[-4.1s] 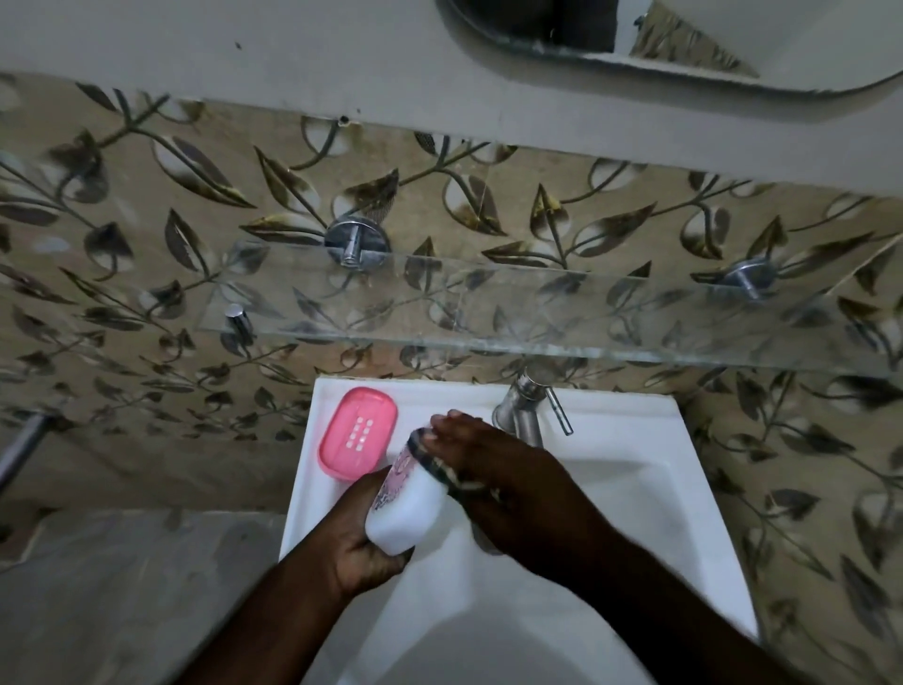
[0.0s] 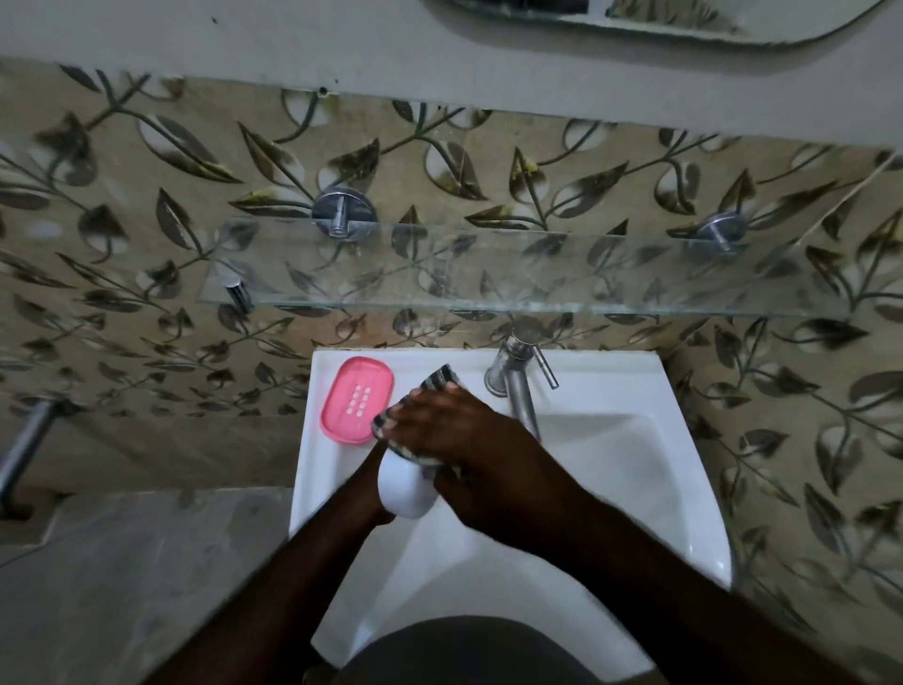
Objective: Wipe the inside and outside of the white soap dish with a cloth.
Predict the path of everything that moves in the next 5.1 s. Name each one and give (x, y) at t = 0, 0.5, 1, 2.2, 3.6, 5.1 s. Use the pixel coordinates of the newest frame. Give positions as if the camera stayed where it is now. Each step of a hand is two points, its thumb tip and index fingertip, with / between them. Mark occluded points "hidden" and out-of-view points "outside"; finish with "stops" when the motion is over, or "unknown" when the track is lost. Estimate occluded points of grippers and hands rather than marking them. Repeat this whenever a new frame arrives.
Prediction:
white soap dish: hidden hidden (416, 394) (451, 445) (433, 452) (438, 429)
checkered cloth: (416, 414) (490, 448) (461, 493) (518, 486) (472, 413) (484, 404)
right hand: (441, 463)/(393, 426) (479, 413)/(454, 388) (459, 470)/(429, 465) (476, 443)/(476, 415) (480, 437)/(456, 372) (488, 429)/(457, 355)

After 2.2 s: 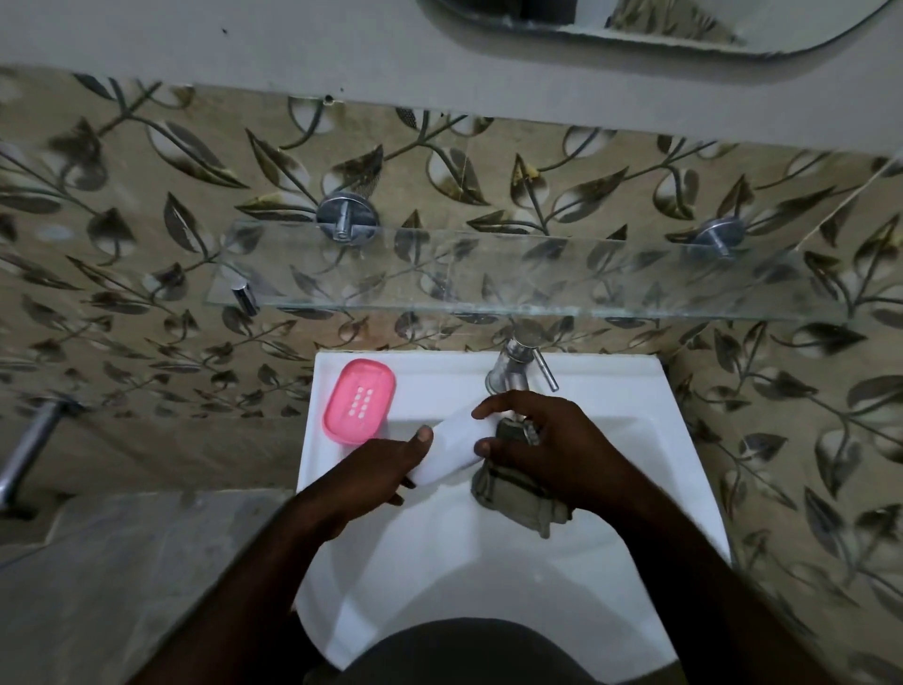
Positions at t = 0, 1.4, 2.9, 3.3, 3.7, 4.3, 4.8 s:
white soap dish: (451, 446) (434, 454) (439, 431) (433, 438) (442, 432) (439, 426) (441, 413)
checkered cloth: (518, 487) (472, 415) (484, 406) (472, 404) (509, 380) (454, 376) (480, 370)
left hand: (431, 423)/(435, 455) (436, 406)/(461, 408) (428, 391)/(439, 418) (399, 378)/(456, 389) (391, 366)/(470, 390) (400, 364)/(473, 374) (400, 361)/(471, 359)
right hand: (476, 445)/(477, 417) (480, 438)/(457, 374) (488, 431)/(457, 358) (480, 436)/(461, 372) (508, 393)/(490, 354) (467, 398)/(440, 358) (481, 386)/(466, 346)

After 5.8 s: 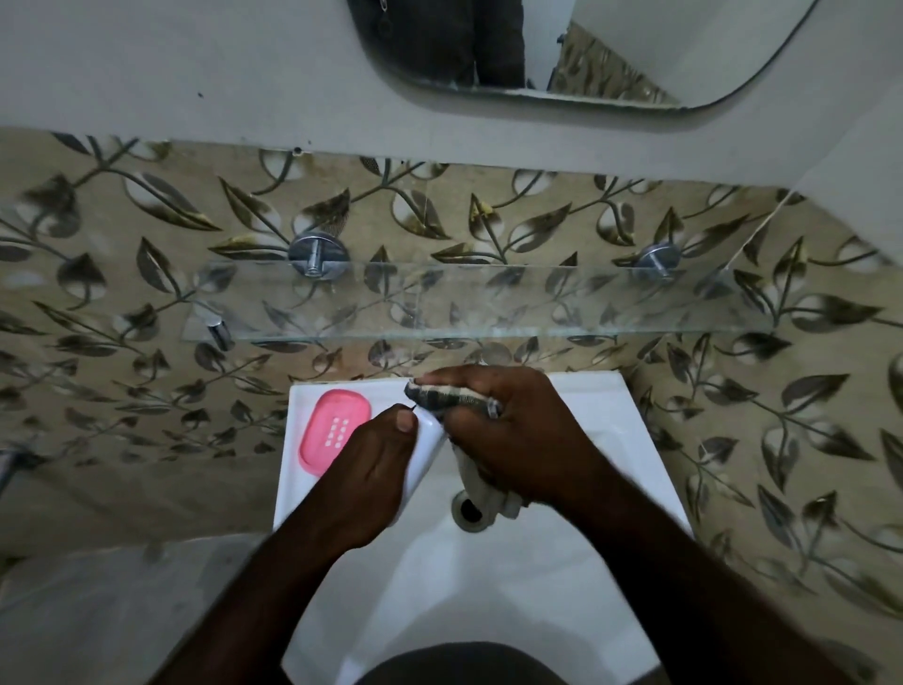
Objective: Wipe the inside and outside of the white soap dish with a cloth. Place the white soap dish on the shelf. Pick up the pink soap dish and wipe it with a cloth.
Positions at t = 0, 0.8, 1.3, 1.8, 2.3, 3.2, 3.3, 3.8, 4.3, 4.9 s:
white soap dish: (422, 449) (511, 332) (570, 261) (627, 269) (596, 281) stops
pink soap dish: (333, 431) (333, 431) (333, 431) (333, 431) (333, 431) (333, 431) (333, 431) (340, 415) (343, 394) (371, 396)
checkered cloth: (470, 431) (582, 387) (622, 375) (622, 386) (504, 464) (420, 480) (411, 468) (377, 480) (443, 473) (463, 472)
left hand: (408, 413)/(434, 434) (532, 356)/(506, 282) (592, 211)/(593, 238) (651, 283)/(610, 225) (438, 409)/(456, 409) (372, 419)/(371, 427) (324, 402)/(320, 404) (313, 427)/(314, 425) (333, 418)/(326, 409) (356, 426)/(357, 412)
right hand: (449, 414)/(412, 388) (591, 334)/(554, 316) (645, 337)/(609, 329) (641, 351)/(618, 347) (493, 443)/(483, 414) (410, 461)/(395, 453) (393, 444)/(381, 438) (377, 471)/(360, 462) (443, 464)/(429, 455) (460, 466)/(463, 467)

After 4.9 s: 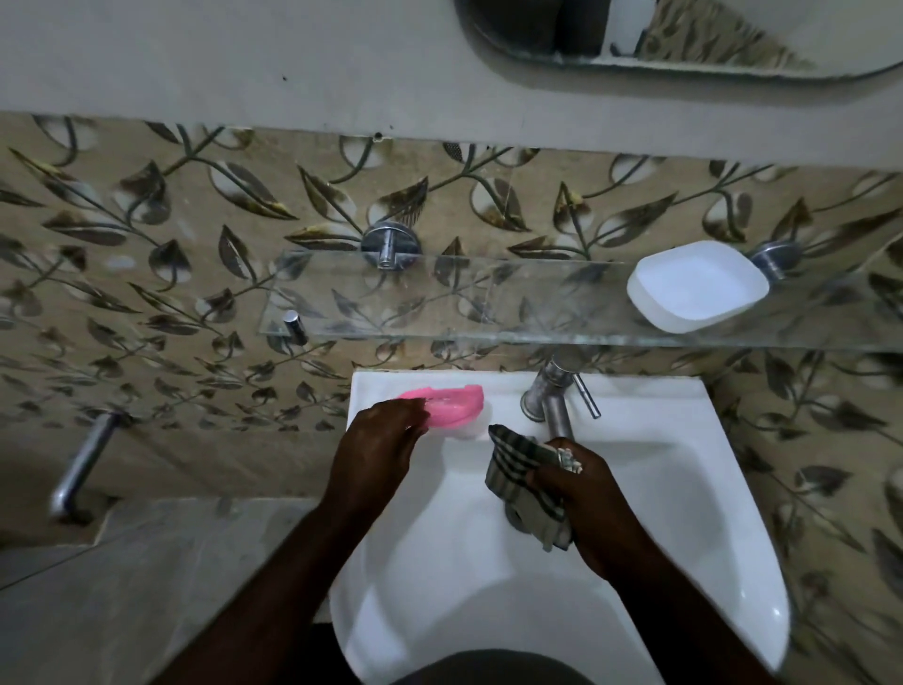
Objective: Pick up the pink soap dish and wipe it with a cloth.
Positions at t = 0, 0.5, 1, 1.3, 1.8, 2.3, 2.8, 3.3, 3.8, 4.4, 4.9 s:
pink soap dish: (444, 407) (450, 426) (458, 470) (458, 467) (452, 461) (470, 419) (464, 416) (457, 450) (463, 403) (446, 413) (470, 412)
checkered cloth: (529, 484) (534, 488) (516, 494) (514, 486) (503, 470) (479, 481) (476, 474) (484, 453) (475, 452) (467, 472) (479, 485)
left hand: (419, 424)/(420, 410) (431, 451)/(432, 437) (453, 451)/(476, 451) (451, 439)/(495, 446) (427, 411)/(483, 417) (453, 394)/(493, 390) (435, 390)/(497, 404) (452, 397)/(496, 399) (455, 380)/(496, 396) (407, 360)/(468, 372) (438, 365)/(491, 386)
right hand: (527, 479)/(529, 479) (525, 469)/(533, 479) (509, 470)/(512, 474) (513, 466)/(508, 460) (489, 445)/(494, 451) (460, 456)/(459, 459) (451, 440)/(451, 446) (458, 417)/(460, 424) (449, 425)/(457, 437) (450, 478)/(442, 463) (445, 474)/(453, 467)

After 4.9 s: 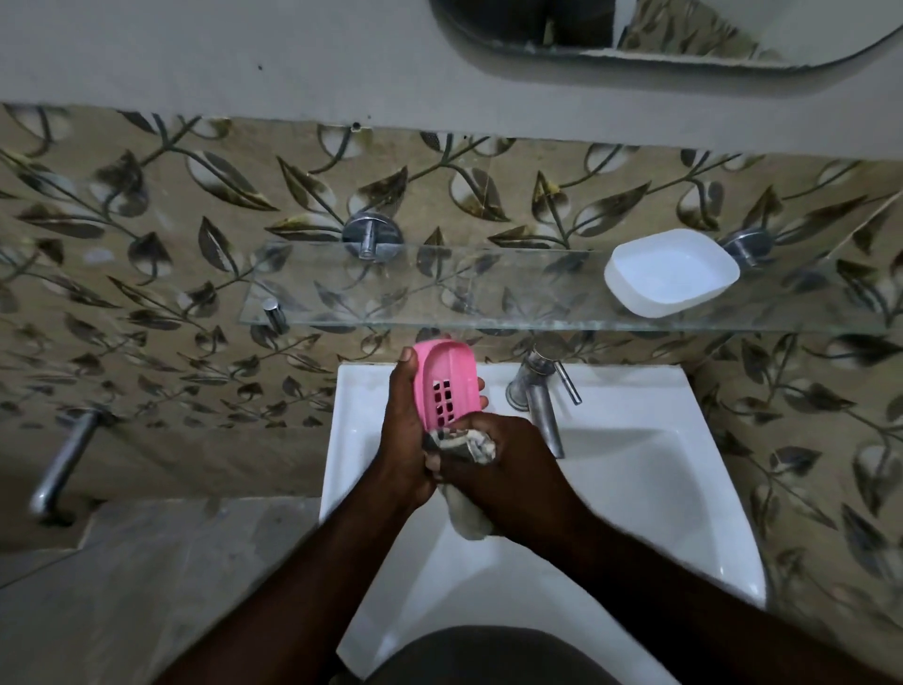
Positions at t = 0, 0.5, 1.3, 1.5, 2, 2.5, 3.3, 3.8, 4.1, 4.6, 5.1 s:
pink soap dish: (446, 391) (441, 405) (442, 417) (440, 410) (444, 394) (440, 396) (450, 395) (445, 403) (433, 380) (414, 385) (423, 399)
checkered cloth: (461, 469) (464, 473) (478, 473) (463, 477) (451, 474) (456, 464) (465, 466) (465, 466) (473, 432) (450, 450) (448, 467)
left hand: (420, 353)/(474, 374) (411, 358)/(471, 378) (425, 378)/(464, 391) (450, 414)/(470, 395) (428, 390)/(452, 346) (426, 381)/(450, 351) (434, 381)/(459, 345) (422, 379)/(451, 353) (388, 339)/(428, 331) (391, 354)/(436, 341) (410, 367)/(452, 359)
right hand: (428, 459)/(436, 453) (441, 476)/(445, 462) (456, 481)/(455, 466) (433, 476)/(439, 468) (426, 478)/(419, 447) (447, 483)/(423, 442) (445, 473)/(435, 434) (449, 467)/(446, 433) (458, 434)/(457, 420) (437, 462)/(429, 436) (431, 473)/(430, 456)

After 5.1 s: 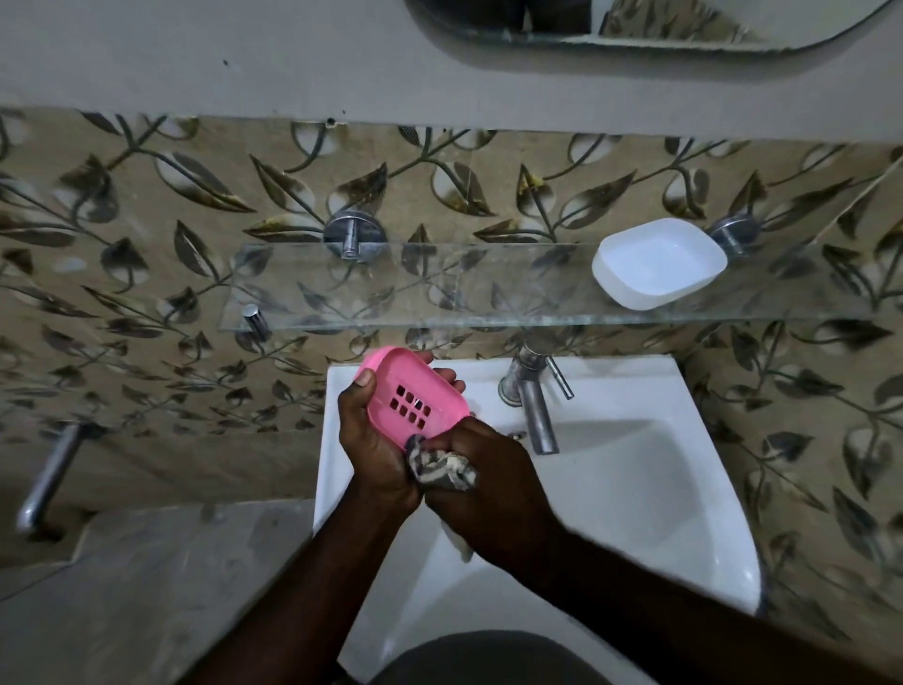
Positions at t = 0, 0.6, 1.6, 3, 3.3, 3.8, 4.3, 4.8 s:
pink soap dish: (412, 401) (409, 420) (439, 407) (434, 443) (434, 431) (445, 450) (434, 427) (435, 434)
checkered cloth: (440, 469) (453, 478) (466, 483) (451, 447) (448, 453) (461, 410) (448, 446) (459, 421)
left hand: (397, 370)/(440, 359) (378, 375)/(443, 385) (415, 355)/(473, 382) (413, 383)/(466, 384) (413, 373)/(468, 372) (427, 377)/(480, 382) (420, 369)/(470, 365) (419, 370)/(476, 367)
right hand: (423, 475)/(421, 458) (435, 483)/(432, 467) (453, 474)/(454, 460) (436, 459)/(425, 421) (435, 458)/(419, 426) (453, 405)/(446, 376) (442, 470)/(422, 438) (443, 426)/(438, 406)

